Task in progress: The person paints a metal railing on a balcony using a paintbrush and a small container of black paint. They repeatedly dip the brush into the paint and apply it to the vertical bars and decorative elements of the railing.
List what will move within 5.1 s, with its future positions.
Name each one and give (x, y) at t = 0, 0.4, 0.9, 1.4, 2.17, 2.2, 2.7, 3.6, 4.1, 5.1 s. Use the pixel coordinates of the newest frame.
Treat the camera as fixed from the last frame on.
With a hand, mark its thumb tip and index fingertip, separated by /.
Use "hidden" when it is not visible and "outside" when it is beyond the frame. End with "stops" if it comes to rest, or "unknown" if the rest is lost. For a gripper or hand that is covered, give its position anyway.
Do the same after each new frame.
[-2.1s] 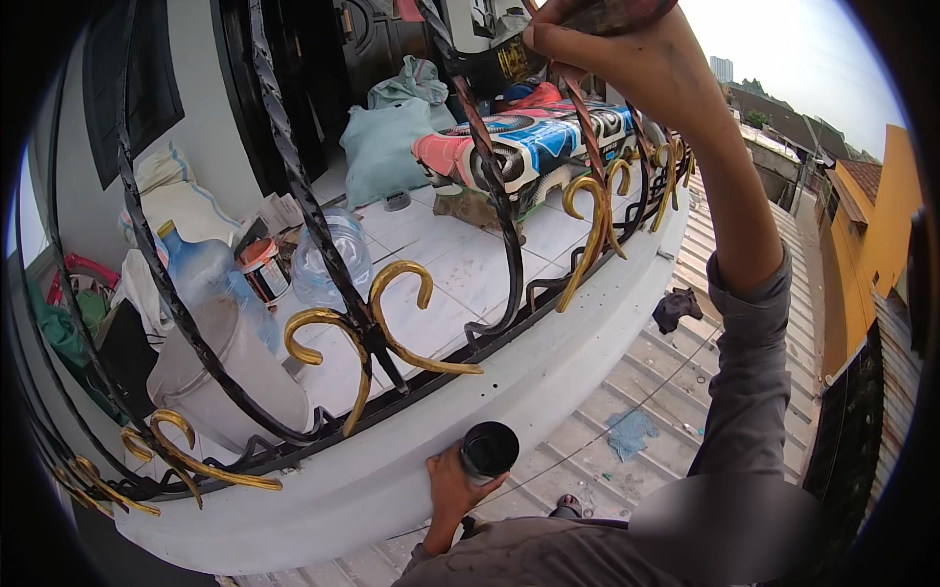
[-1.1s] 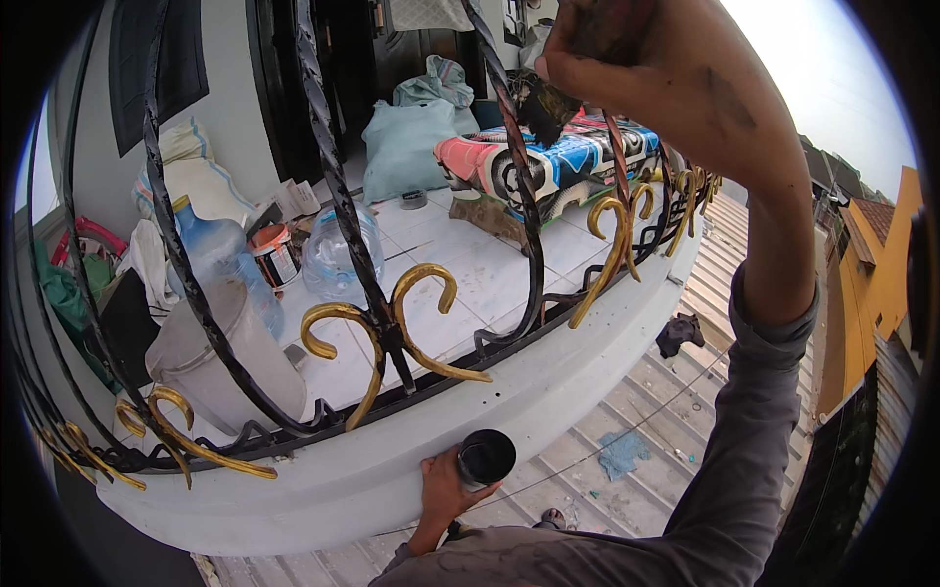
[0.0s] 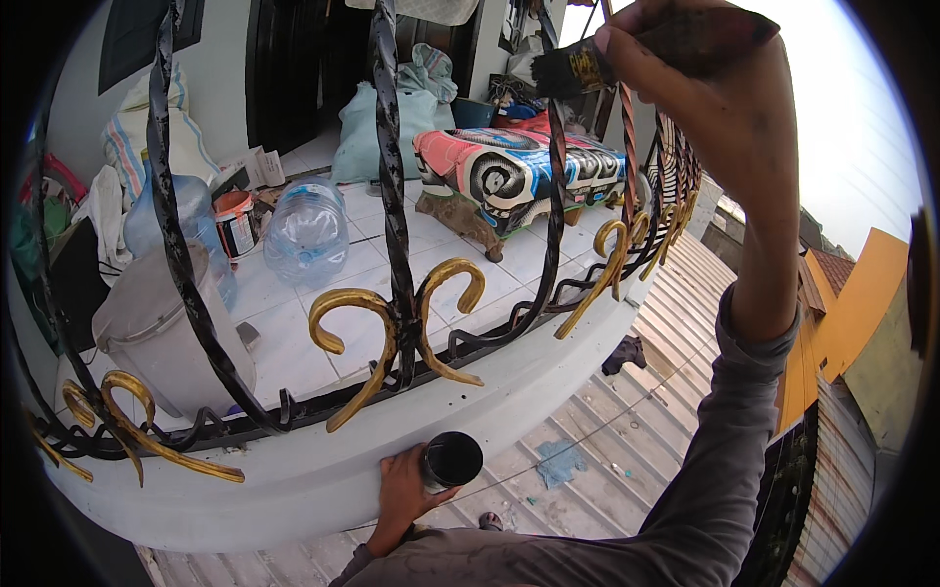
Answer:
red-handled paintbrush: (639, 51) (626, 103) (667, 51) (573, 29) (575, 49) (579, 87) (638, 102) (547, 37) (652, 112) (649, 459)
right hand: (625, 45)/(635, 56) (593, 116)/(602, 95) (623, 29)/(636, 29) outside/(613, 27) (544, 78)/(583, 82) (534, 82)/(564, 77) (601, 91)/(622, 107) (522, 18)/(575, 37) (630, 110)/(643, 122) (693, 495)/(708, 499)

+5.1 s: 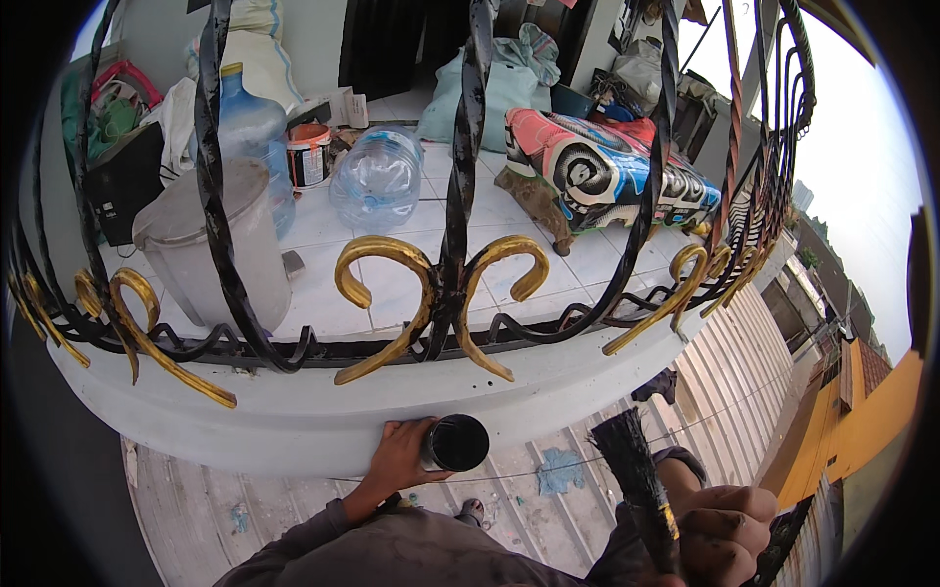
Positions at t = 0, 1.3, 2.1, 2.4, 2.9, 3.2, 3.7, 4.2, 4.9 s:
red-handled paintbrush: (656, 521) (493, 456) (483, 440) (506, 440) (496, 458) stops
small can of black paint: (455, 443) (451, 447) (452, 449) (440, 449) (405, 423) stops
left hand: (454, 474)/(432, 420) (448, 476)/(432, 421) (452, 478)/(431, 420) (442, 474)/(427, 423) (431, 460)/(394, 414) (428, 458)/(402, 410) stops
right hand: (683, 577)/(693, 583) (475, 461)/(487, 451) (473, 442)/(484, 435) (488, 437)/(498, 437) (483, 465)/(487, 457) (484, 472)/(486, 463) (483, 467)/(485, 454) stops

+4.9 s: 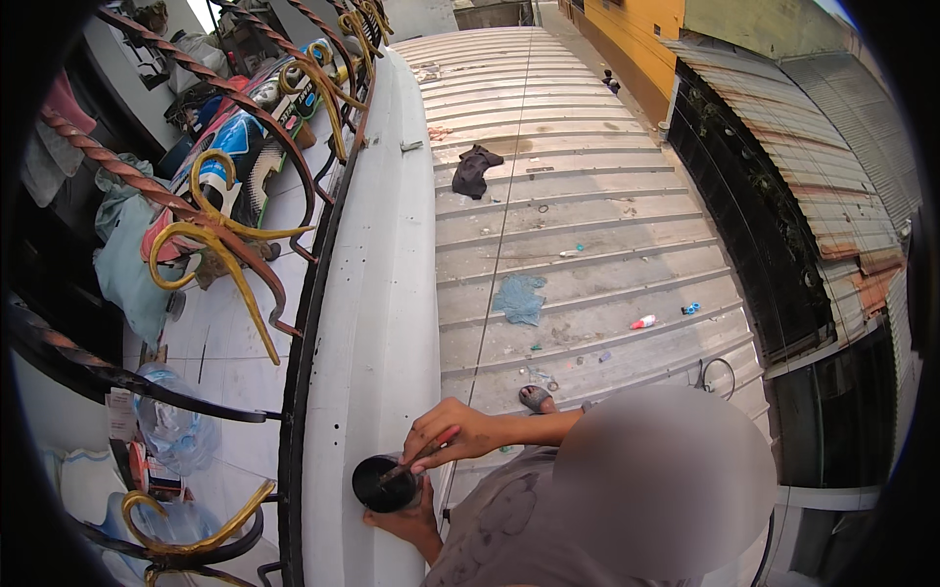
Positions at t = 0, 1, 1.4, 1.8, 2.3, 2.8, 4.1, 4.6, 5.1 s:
red-handled paintbrush: (417, 456) (428, 452) (430, 447) (430, 448) (426, 445) (328, 265) (93, 246) (85, 268) (72, 244)
small can of black paint: (386, 484) (407, 480) (405, 483) (406, 489) (407, 490) (409, 476) stops
left hand: (428, 478)/(370, 485) (440, 474)/(397, 474) stops
right hand: (419, 471)/(404, 462) (433, 459)/(427, 447) (435, 455)/(430, 442) (428, 460)/(425, 447) (427, 444)/(433, 435) (385, 198)/(370, 214) (86, 270)/(97, 233) (65, 294)/(67, 253) (60, 280)/(66, 248)

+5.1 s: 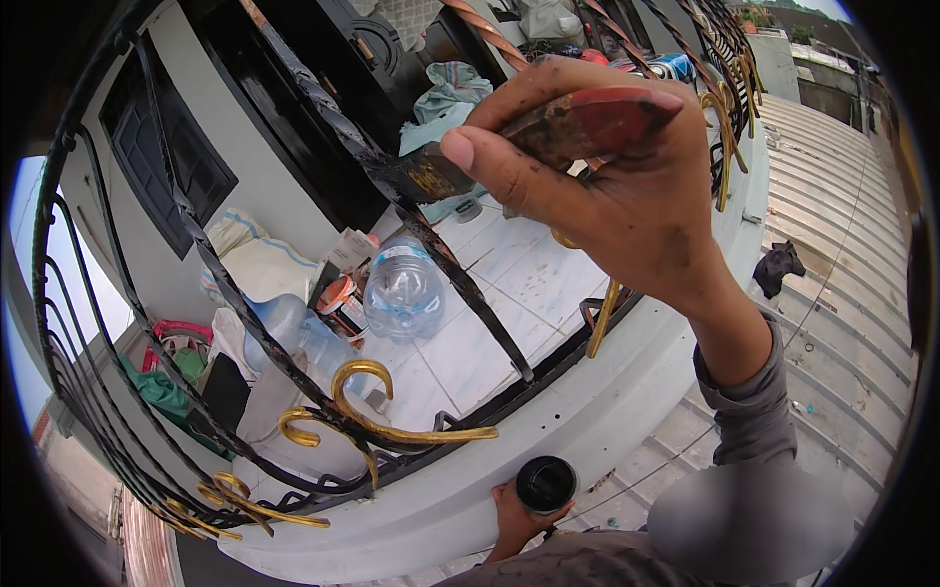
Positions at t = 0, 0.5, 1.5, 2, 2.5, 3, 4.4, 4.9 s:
red-handled paintbrush: (507, 147) (572, 178) (552, 231) (560, 251) (593, 244) (582, 305) (250, 42) (212, 10)
small can of black paint: (545, 484) (544, 486) (543, 484) (540, 485) (538, 489) (536, 489) (568, 477) (574, 473)
right hand: (473, 168)/(489, 142) (511, 187)/(539, 164) (529, 239)/(549, 221) (536, 271)/(556, 252) (561, 246)/(586, 232) (557, 316)/(581, 285) (204, 25)/outside outside

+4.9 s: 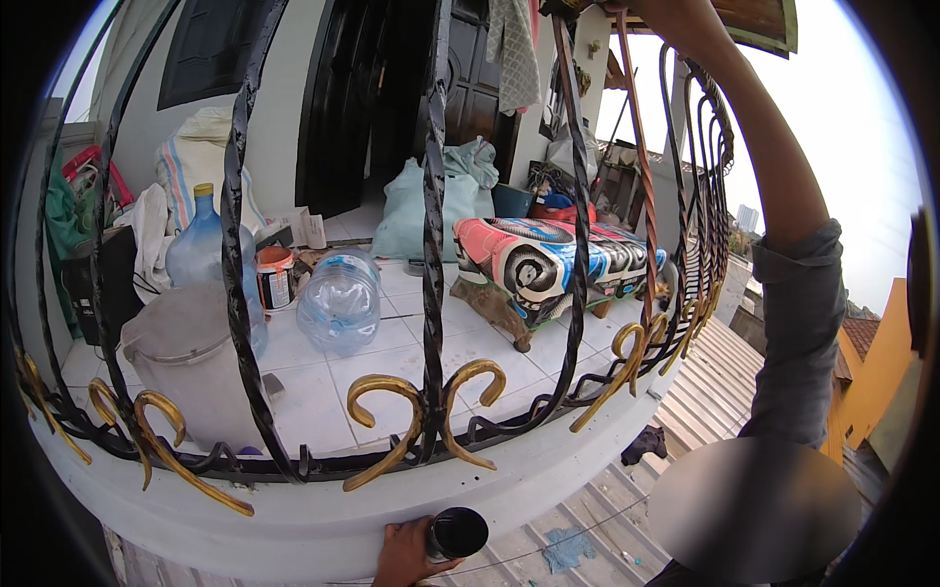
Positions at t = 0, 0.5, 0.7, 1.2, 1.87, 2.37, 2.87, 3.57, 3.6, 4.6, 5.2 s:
red-handled paintbrush: (566, 6) (606, 441) (584, 537) (463, 530) (469, 529) (514, 524) (505, 528) (493, 536) (493, 536) (510, 526) (725, 306)
small can of black paint: (455, 534) (449, 537) (447, 537) (448, 536) (451, 539) (424, 534) (421, 531) (408, 530) (407, 529) (444, 532) (450, 535)
left hand: (458, 557)/(426, 517) (452, 566)/(420, 514) (453, 567)/(420, 512) (456, 568)/(426, 516) (455, 569)/(428, 516) (436, 561)/(412, 523) (437, 560)/(405, 522) (426, 562)/(402, 518) (426, 562)/(402, 519) (464, 559)/(435, 516) (459, 560)/(431, 514)

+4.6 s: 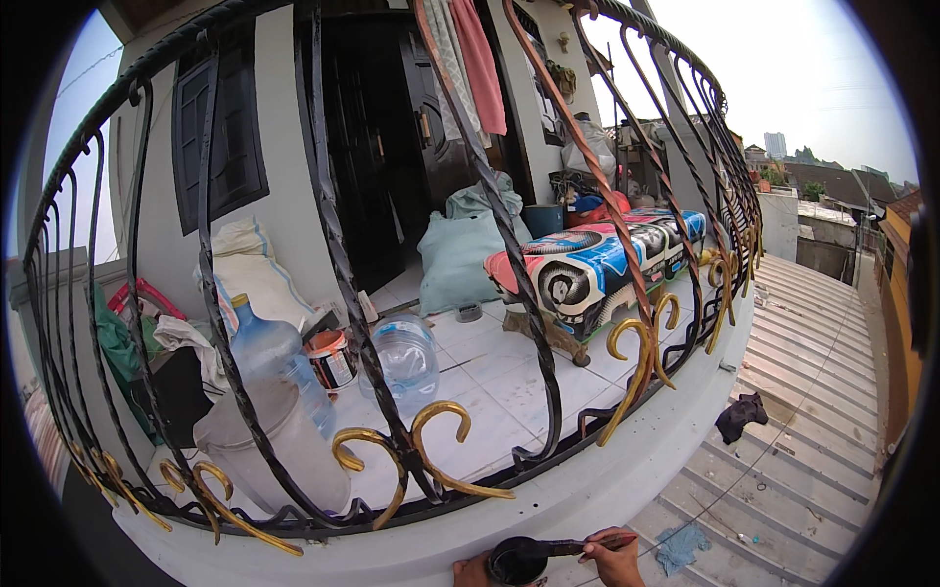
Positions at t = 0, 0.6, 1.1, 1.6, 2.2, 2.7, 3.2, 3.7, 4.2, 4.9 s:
red-handled paintbrush: (582, 546) (725, 265) outside outside outside outside (448, 2) outside (466, 17) (464, 26)
right hand: (577, 547)/(582, 541) (755, 249)/(750, 258) outside outside outside outside outside outside outside outside

